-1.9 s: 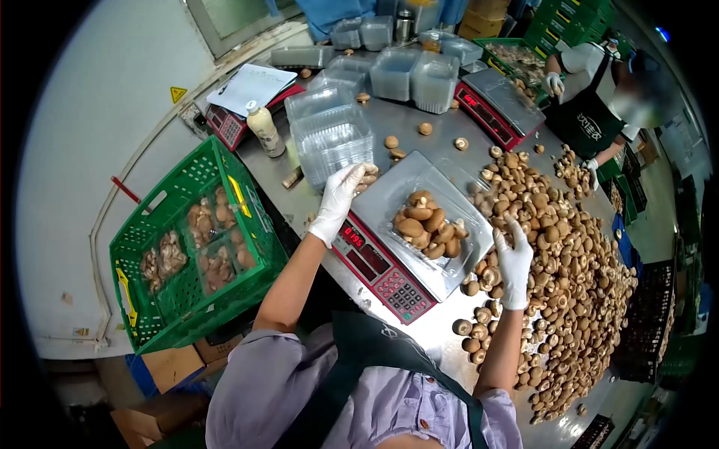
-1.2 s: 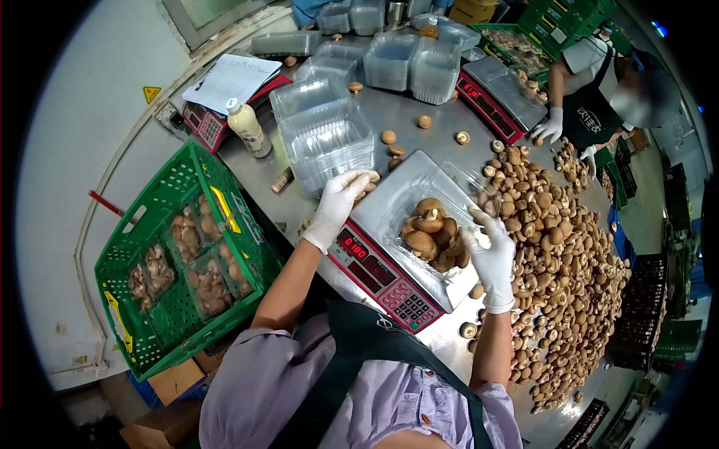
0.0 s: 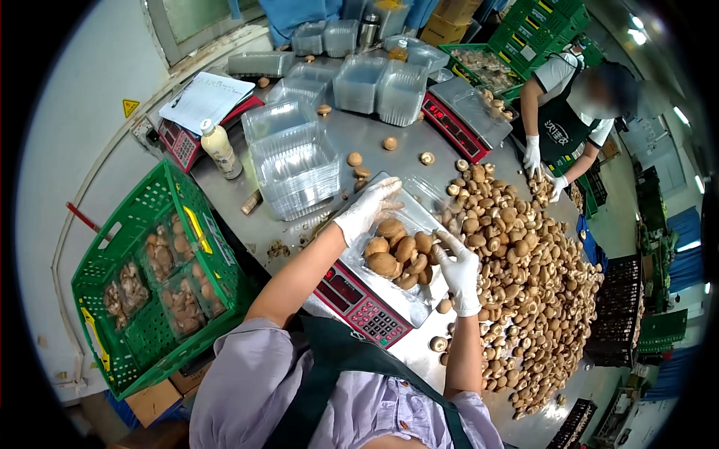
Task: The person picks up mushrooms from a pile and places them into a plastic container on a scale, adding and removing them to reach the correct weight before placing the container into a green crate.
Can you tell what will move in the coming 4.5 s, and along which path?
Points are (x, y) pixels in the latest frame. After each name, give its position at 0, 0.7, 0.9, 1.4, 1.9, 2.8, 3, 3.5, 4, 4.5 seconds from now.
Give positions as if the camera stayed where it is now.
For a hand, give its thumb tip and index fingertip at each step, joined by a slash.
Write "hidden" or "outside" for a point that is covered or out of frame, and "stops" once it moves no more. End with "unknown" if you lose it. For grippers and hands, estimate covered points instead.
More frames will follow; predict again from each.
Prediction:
clear plastic clamshell container: (401, 249) (397, 258) (396, 261) (409, 278) (369, 302) (164, 328) (166, 331) hidden hidden hidden
left hand: (397, 182)/(398, 181) (377, 257)/(384, 238) (358, 262)/(356, 256) (352, 282)/(350, 267) (323, 293)/(317, 259) (139, 314)/(137, 320) (150, 313)/(142, 317) (267, 195)/(270, 176) (289, 179)/(289, 173) (288, 153)/(294, 146)
right hand: (436, 247)/(439, 233) (459, 293)/(455, 287) (421, 308)/(420, 303) (427, 314)/(433, 307) (398, 308)/(406, 299) (317, 303)/(312, 299) (326, 302)/(320, 298) (358, 314)/(358, 306) (388, 334)/(388, 328) (393, 337)/(394, 332)

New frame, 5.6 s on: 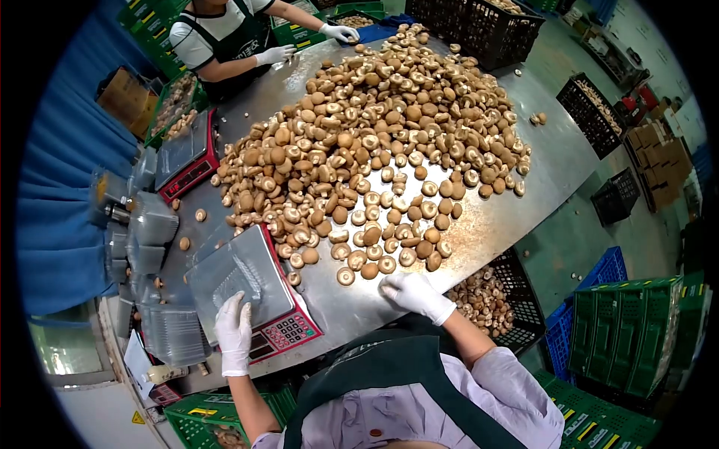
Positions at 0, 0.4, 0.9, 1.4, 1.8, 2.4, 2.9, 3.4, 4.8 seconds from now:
handful of brown mushrooms: hidden hidden (389, 276) (394, 279) (392, 278) (394, 286) (358, 293) (363, 290) (357, 285)
left hand: (247, 306)/(242, 295) (382, 270)/(388, 263) (386, 254)/(397, 254) (400, 262)/(408, 251) (391, 246)/(406, 245) (399, 253)/(413, 255) (360, 285)/(358, 268) (335, 274)/(369, 272) (336, 271)/(350, 271)
right hand: (384, 289)/(386, 287) (430, 208)/(430, 200) (444, 195)/(447, 186) (448, 197)/(456, 188) (426, 204)/(427, 190) (420, 208)/(422, 194) (372, 238)/(366, 224) (384, 241)/(380, 231) (360, 230)/(353, 218)

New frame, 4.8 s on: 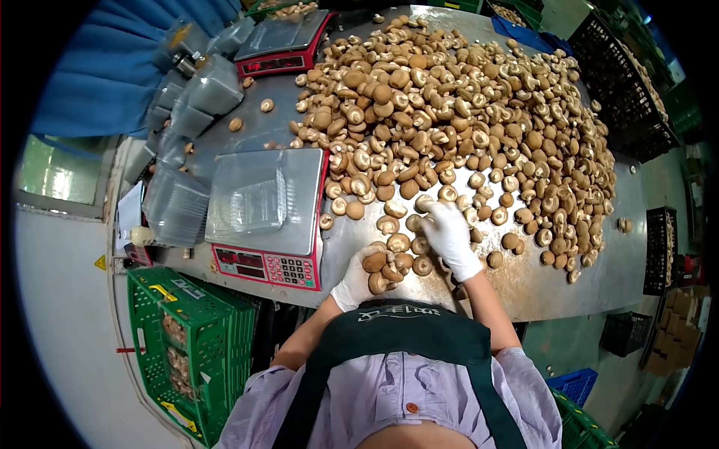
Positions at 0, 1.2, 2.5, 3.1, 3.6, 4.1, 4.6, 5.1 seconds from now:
handful of brown mushrooms: (385, 271) (247, 201) (254, 197) stops
handful of brown mushrooms: hidden hidden (407, 283) (400, 282) (402, 271) (405, 280) (402, 270) (395, 268)
left hand: (375, 246)/(389, 254) (258, 205)/(244, 184) (424, 269)/(432, 265) (414, 268)/(423, 264) (381, 239)/(411, 256) (402, 262)/(433, 251) (392, 245)/(403, 261) (391, 250)/(413, 238)
right hand: (423, 220)/(423, 204) (476, 245)/(472, 236) (513, 284)/(502, 267) (467, 246)/(483, 229) (455, 228)/(467, 206) (470, 236)/(463, 235) (422, 180)/(423, 161) (417, 257)/(419, 236)

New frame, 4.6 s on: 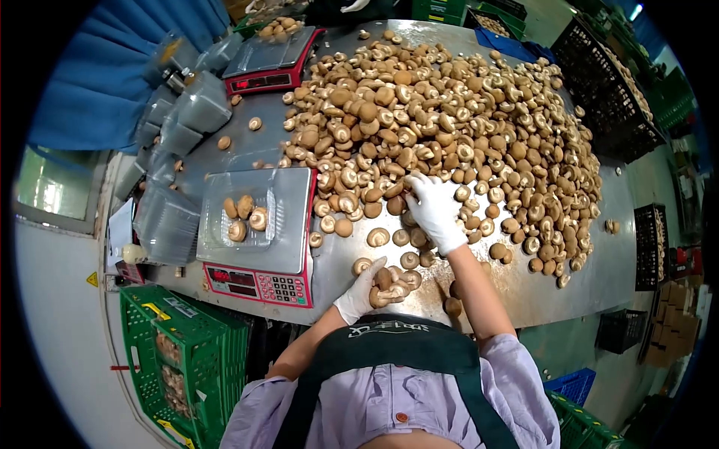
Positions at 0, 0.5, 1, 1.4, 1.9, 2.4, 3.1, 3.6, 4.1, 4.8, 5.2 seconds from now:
handful of brown mushrooms: (392, 285) (386, 283) (383, 283) (393, 292) (396, 292) (395, 294) (384, 278) (379, 268) (354, 259) (240, 222) (230, 228)
left hand: (381, 260)/(392, 276) (380, 265)/(402, 253) (364, 276)/(390, 251) (388, 281)/(414, 265) (393, 286)/(414, 265) (399, 284)/(416, 267) (369, 256)/(399, 249) (352, 255)/(387, 243) (330, 268)/(354, 237) (255, 234)/(245, 201) (256, 220)/(255, 212)
right hand: (408, 196)/(409, 177) (406, 271)/(407, 251) (396, 178)/(402, 150) (422, 258)/(419, 240) (395, 195)/(404, 175) (422, 244)/(430, 234) (406, 192)/(413, 173) (399, 263)/(399, 239) (420, 245)/(417, 225) (424, 248)/(420, 237) (421, 243)/(417, 236)

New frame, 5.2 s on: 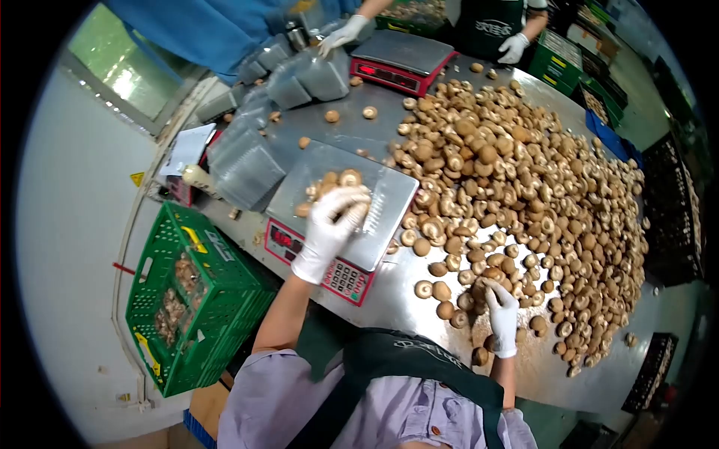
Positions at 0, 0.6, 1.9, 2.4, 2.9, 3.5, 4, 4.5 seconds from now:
handful of brown mushrooms: hidden hidden (422, 273) (421, 279) (422, 280) (427, 280) (423, 281) (433, 294)
left hand: (367, 209)/(368, 201) (447, 291)/(450, 274) (425, 258)/(433, 256) (428, 271)/(435, 258) (431, 269)/(437, 256) (443, 267)/(447, 257) (435, 270)/(442, 258) (449, 276)/(461, 273)
right hand: (488, 291)/(486, 282) (469, 299)/(483, 279) (521, 266)/(525, 260) (481, 294)/(491, 277) (554, 241)/(560, 232) (487, 294)/(491, 278) (538, 228)/(548, 216) (514, 252)/(521, 244)

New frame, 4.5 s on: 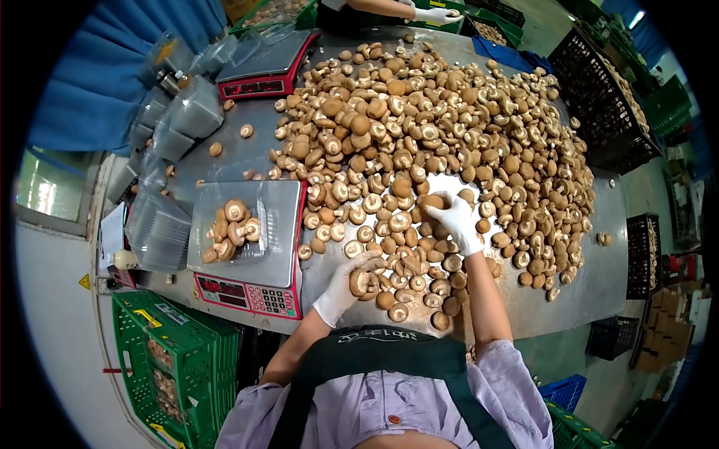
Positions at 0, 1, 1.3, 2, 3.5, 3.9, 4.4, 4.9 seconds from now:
handful of brown mushrooms: (364, 281) (388, 303) (394, 288) (216, 213) (226, 225) (224, 226) (206, 230) (228, 229)
brown mushroom: hidden hidden hidden hidden (252, 219) (252, 219) (246, 219) (300, 251)
left hand: (364, 261)/(378, 252) (391, 282)/(400, 270) (400, 287)/(404, 258) (212, 230)/(192, 199) (179, 178)/(199, 168) (213, 247)/(207, 226) (199, 246)/(188, 222) (224, 237)/(217, 214)
right hand: (427, 208)/(434, 197) (434, 262)/(421, 251) (411, 265)/(412, 283) (389, 277)/(391, 270) (279, 198)/(278, 190) (251, 204)/(253, 196) (234, 226)/(232, 208) (292, 258)/(297, 240)

